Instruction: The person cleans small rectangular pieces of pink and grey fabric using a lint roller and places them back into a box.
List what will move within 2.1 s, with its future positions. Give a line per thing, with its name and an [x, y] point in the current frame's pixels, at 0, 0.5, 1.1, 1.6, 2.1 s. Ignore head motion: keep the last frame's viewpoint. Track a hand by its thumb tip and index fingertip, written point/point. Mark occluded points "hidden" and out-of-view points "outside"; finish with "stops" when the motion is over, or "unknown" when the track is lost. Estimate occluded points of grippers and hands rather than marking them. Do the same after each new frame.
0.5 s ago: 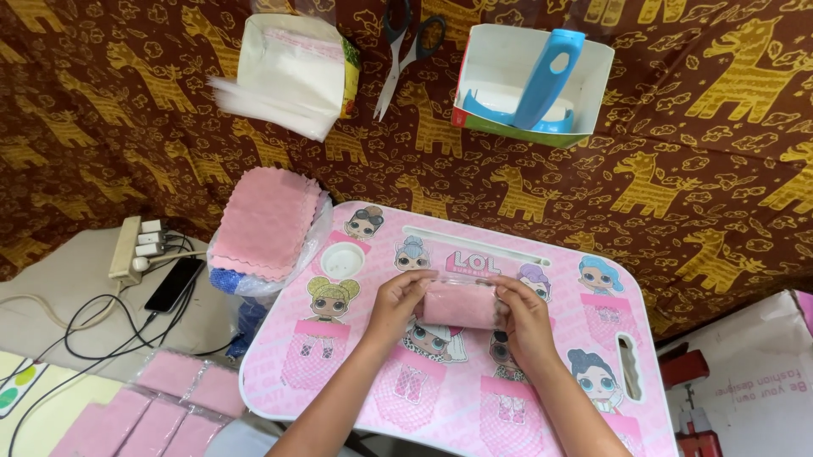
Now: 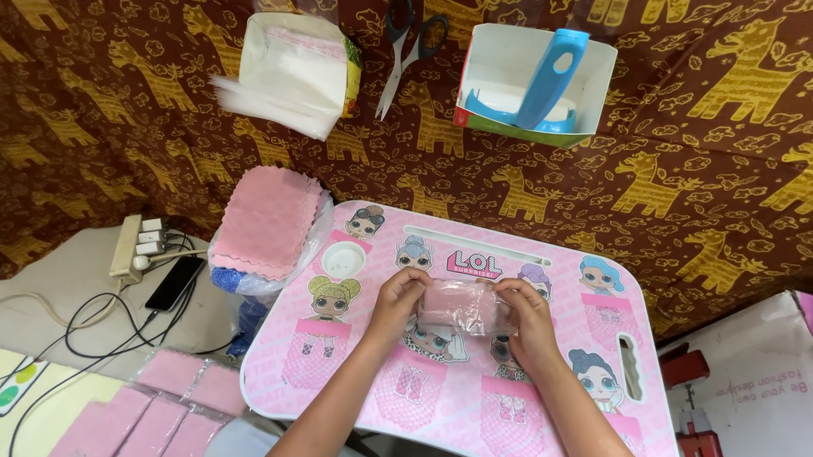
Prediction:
pink cloth in clear plastic sleeve: [459, 306] [461, 294] [466, 288] [463, 277] [452, 287]
left hand: [420, 287]/[431, 284] [431, 293]/[421, 255] [463, 310]/[465, 290] [443, 287]/[441, 275] [436, 293]/[431, 280]
right hand: [504, 290]/[498, 286] [495, 287]/[493, 260] [488, 294]/[497, 264] [482, 292]/[485, 265] [466, 306]/[471, 283]

